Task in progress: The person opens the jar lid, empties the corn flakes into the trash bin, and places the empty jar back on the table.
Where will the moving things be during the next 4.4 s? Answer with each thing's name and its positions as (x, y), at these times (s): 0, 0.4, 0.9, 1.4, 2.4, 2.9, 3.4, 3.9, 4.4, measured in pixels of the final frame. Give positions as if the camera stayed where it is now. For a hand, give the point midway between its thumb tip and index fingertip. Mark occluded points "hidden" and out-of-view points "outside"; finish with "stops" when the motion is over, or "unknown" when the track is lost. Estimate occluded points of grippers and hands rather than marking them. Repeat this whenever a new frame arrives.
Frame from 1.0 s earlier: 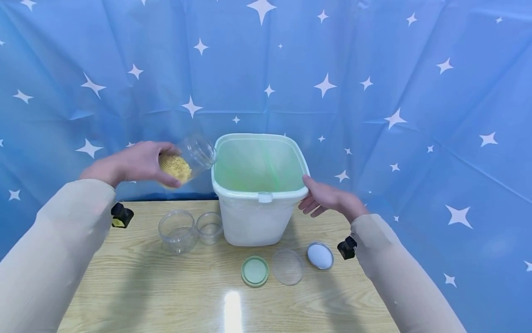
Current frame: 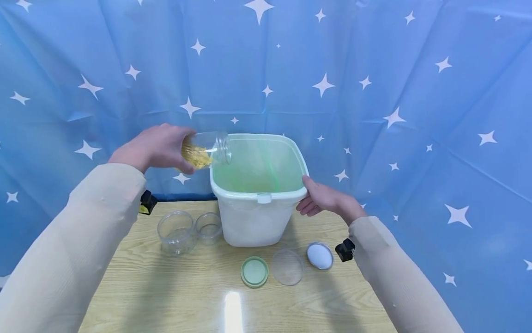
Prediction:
clear plastic jar: (206, 150) (212, 149) (218, 150) (220, 151) (224, 155) stops
yellow corn flakes: (197, 156) (206, 157) (214, 156) (218, 159) (222, 163) stops
left hand: (201, 157) (202, 157) (210, 151) (212, 150) (215, 153) stops

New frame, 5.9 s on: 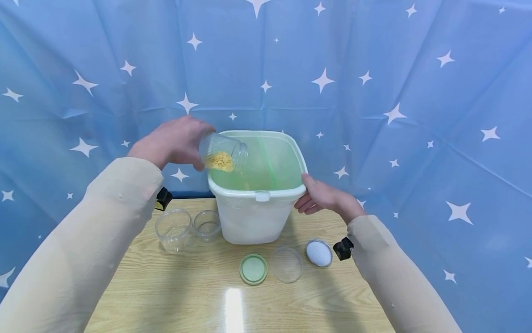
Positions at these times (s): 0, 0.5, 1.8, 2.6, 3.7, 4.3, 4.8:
yellow corn flakes: (220, 162) (221, 161) (228, 167) (230, 166) (226, 168) (231, 165) hidden

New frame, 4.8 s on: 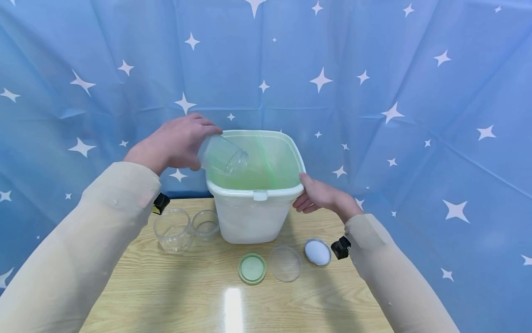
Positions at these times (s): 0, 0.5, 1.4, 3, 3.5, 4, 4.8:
clear plastic jar: (222, 154) (221, 153) (199, 148) (124, 183) (122, 207) (129, 228) hidden
left hand: (215, 148) (213, 148) (199, 152) (135, 193) (131, 217) (138, 235) unknown

